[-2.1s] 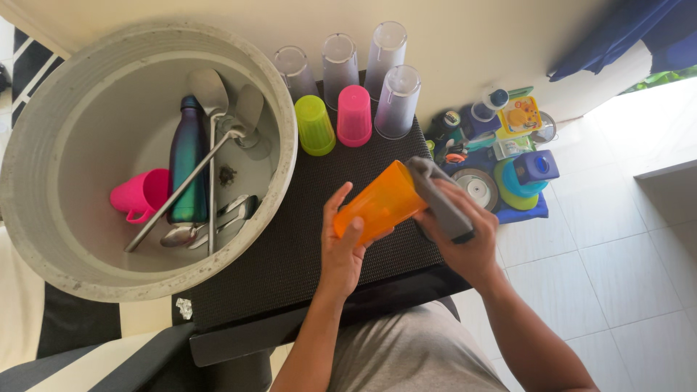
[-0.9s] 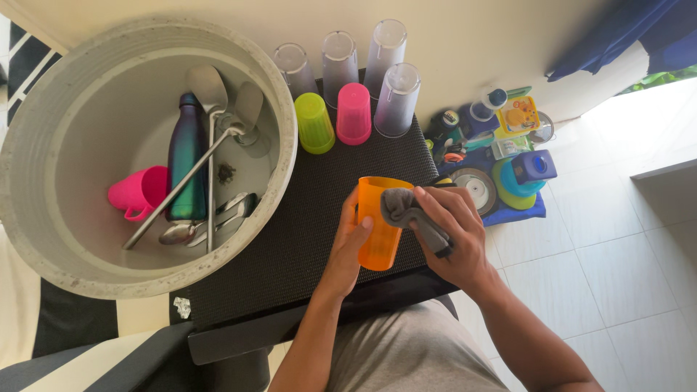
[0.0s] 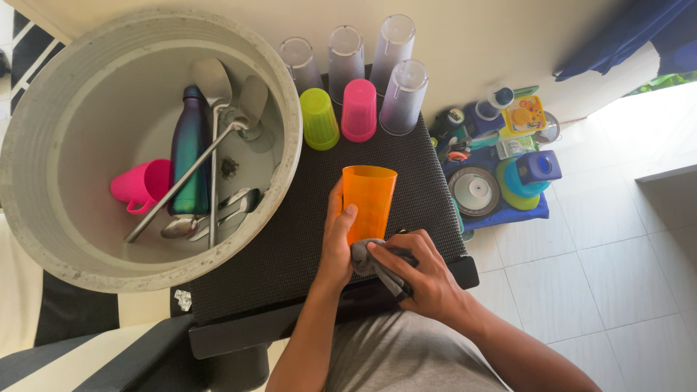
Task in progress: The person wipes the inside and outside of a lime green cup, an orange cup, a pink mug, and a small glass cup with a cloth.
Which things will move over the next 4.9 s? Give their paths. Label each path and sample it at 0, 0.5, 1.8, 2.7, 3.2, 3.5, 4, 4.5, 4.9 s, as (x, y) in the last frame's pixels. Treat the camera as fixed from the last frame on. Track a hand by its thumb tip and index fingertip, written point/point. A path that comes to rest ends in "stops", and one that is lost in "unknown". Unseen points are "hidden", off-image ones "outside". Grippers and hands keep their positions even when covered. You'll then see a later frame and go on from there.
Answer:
orange plastic cup: (368, 205) (379, 221) (416, 216) (397, 217) (353, 211) (351, 207) (357, 214) (357, 222) (345, 210)
gray cloth: (380, 265) (417, 220) (455, 226) (431, 199) (375, 238) (368, 269) (379, 234) (385, 214) (366, 273)
left hand: (350, 207)/(353, 176) (361, 212)/(371, 188) (412, 215)/(391, 186) (382, 211)/(371, 180) (331, 205)/(335, 178) (326, 200)/(330, 174) (330, 204)/(344, 181) (333, 208)/(350, 189) (331, 208)/(331, 178)
right hand: (388, 282)/(371, 245) (417, 226)/(408, 195) (447, 228)/(445, 204) (422, 207)/(424, 177) (383, 261)/(362, 224) (380, 289)/(354, 258) (381, 249)/(367, 215) (399, 234)/(373, 194) (385, 298)/(352, 264)

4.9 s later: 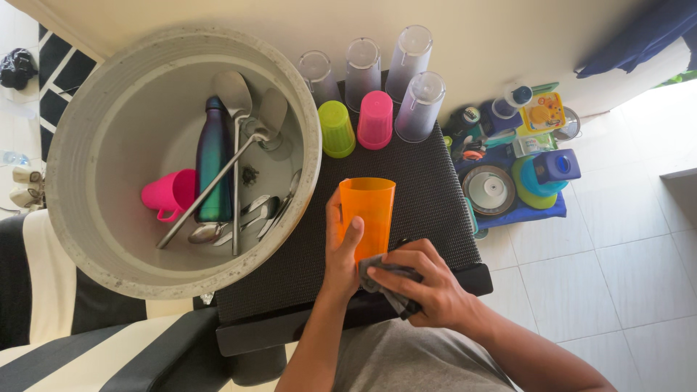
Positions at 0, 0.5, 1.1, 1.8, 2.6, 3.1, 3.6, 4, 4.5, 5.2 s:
orange plastic cup: (367, 219) (381, 227) (385, 232) (366, 217) (391, 238) (373, 221) (377, 225) (385, 235) (384, 230) (372, 225)
gray cloth: (387, 281) (404, 253) (420, 213) (384, 278) (423, 220) (391, 265) (391, 269) (417, 218) (413, 229) (389, 272)
left hand: (354, 219)/(353, 187) (367, 227)/(357, 193) (375, 226)/(375, 198) (342, 211)/(349, 184) (377, 227)/(380, 202) (349, 213)/(358, 187) (346, 213)/(358, 189) (374, 225)/(372, 198) (362, 219)/(377, 198) (337, 214)/(360, 193)
right hand: (404, 304)/(374, 273) (404, 258)/(395, 233) (413, 216)/(415, 193) (385, 286)/(371, 269) (428, 231)/(419, 197) (394, 278)/(380, 253) (390, 276)/(380, 256) (415, 225)/(415, 196) (416, 239)/(405, 211) (393, 280)/(379, 260)

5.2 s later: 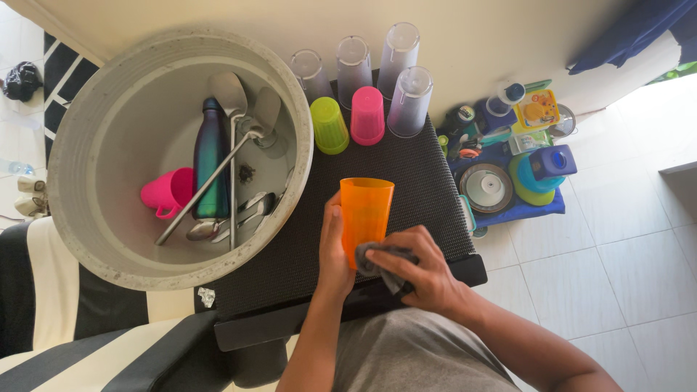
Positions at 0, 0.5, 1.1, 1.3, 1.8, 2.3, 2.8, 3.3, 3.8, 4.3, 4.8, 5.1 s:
orange plastic cup: (365, 220) (380, 233) (358, 219) (362, 219) (380, 231) (368, 222) (367, 222) (380, 235) (359, 222) (375, 235) (372, 228) (375, 221)
gray cloth: (382, 266) (414, 209) (378, 277) (382, 274) (418, 209) (394, 240) (383, 269) (413, 215) (380, 277) (408, 228) (421, 223) (417, 228)
left hand: (330, 209)/(353, 190) (367, 223)/(376, 204) (332, 206)/(346, 185) (334, 207)/(348, 185) (364, 222)/(373, 196) (343, 212)/(361, 192) (336, 208)/(352, 188) (371, 224)/(372, 200) (338, 207)/(349, 188) (356, 217)/(360, 195) (322, 241)/(359, 198) (397, 279)/(350, 190)
right hand: (387, 275)/(371, 253) (408, 216)/(410, 188) (382, 287)/(365, 267) (382, 284)/(371, 263) (415, 208)/(414, 188) (396, 251)/(384, 227) (383, 278)/(373, 257) (411, 218)/(411, 194) (385, 288)/(370, 267) (414, 237)/(403, 210) (419, 206)/(416, 189) (421, 199)/(411, 191)

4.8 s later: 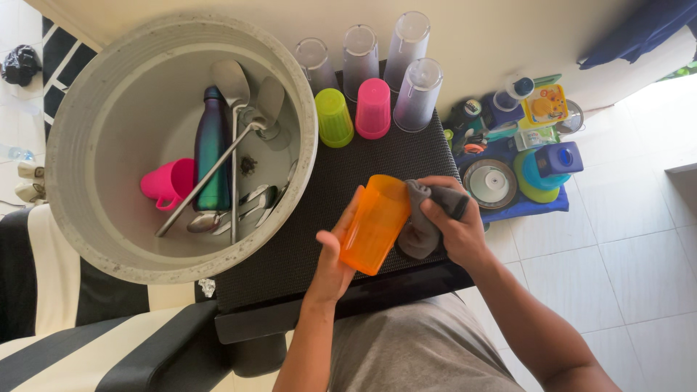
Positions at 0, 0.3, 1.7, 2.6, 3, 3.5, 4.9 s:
orange plastic cup: (376, 224) (379, 217) (374, 230) (374, 234) (365, 230) (352, 217) (357, 219)
gray cloth: (425, 220) (420, 225) (413, 230) (406, 237) (421, 225) (420, 255) (423, 252)
left hand: (325, 236)/(363, 193) (400, 276)/(354, 186) (398, 240)/(371, 203) (401, 243)/(380, 208) (396, 247)/(366, 205) (360, 243)/(334, 194) (359, 242)/(328, 193)
right hand: (423, 203)/(421, 185) (425, 196)/(416, 187) (428, 249)/(400, 214) (416, 245)/(393, 217) (416, 218)/(413, 199) (426, 214)/(403, 210) (420, 223)/(410, 215)

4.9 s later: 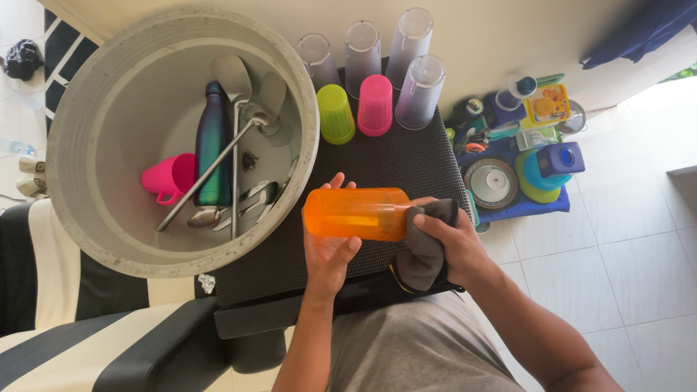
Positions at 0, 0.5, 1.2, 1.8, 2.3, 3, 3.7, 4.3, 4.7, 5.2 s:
orange plastic cup: (356, 215) (350, 206) (356, 218) (360, 214) (360, 214) (355, 176) (341, 152) stops
gray cloth: (423, 248) (404, 244) (424, 240) (420, 244) (417, 244) (394, 225) (381, 216) (384, 216) (366, 222) (362, 235)
left hand: (358, 237)/(328, 188) (357, 220)/(324, 198) (370, 245)/(340, 192) (370, 246)/(329, 189) (376, 237)/(352, 206) (373, 188)/(332, 165) (362, 161)/(322, 148) (324, 242)/(313, 227) (152, 169)/(151, 141) (169, 191)/(176, 154)
right hand: (420, 218)/(409, 211) (389, 239)/(397, 219) (418, 223)/(411, 208) (415, 226)/(408, 213) (404, 240)/(408, 218) (381, 215)/(380, 177) (363, 196)/(365, 157) (387, 196)/(384, 200) (385, 189)/(371, 189) (387, 210)/(370, 209)

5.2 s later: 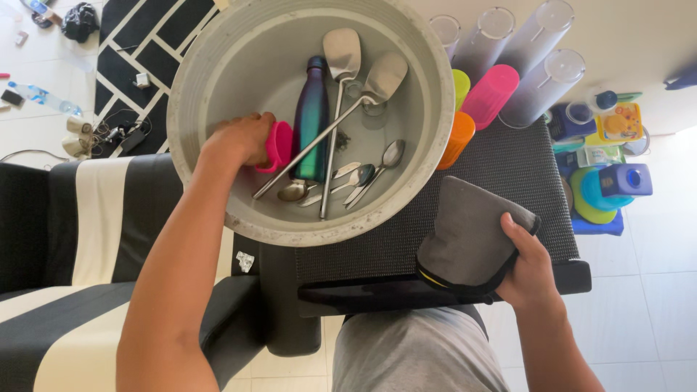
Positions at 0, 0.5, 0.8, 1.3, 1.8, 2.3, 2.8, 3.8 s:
gray cloth: (473, 237) (495, 233) (536, 224) (568, 271) (558, 287) (545, 296) hidden hidden
pink mug with handle: (273, 147) (257, 87) (420, 173) (527, 228) (552, 243) (540, 243) (526, 233) (527, 235)
left hand: (265, 162)/(273, 125) (275, 136)/(232, 46) (427, 224)/(415, 128) (522, 267)/(562, 197) (558, 276)/(562, 200) (545, 241)/(524, 189) (536, 218)/(504, 179) (539, 225)/(507, 170)
right hand: (510, 216)/(484, 212) (537, 219)/(505, 211) (578, 230)/(548, 216) (558, 295)/(540, 246) (522, 288)/(520, 271) (512, 295)/(510, 282) (510, 270)/(505, 249) (505, 277)/(497, 261)

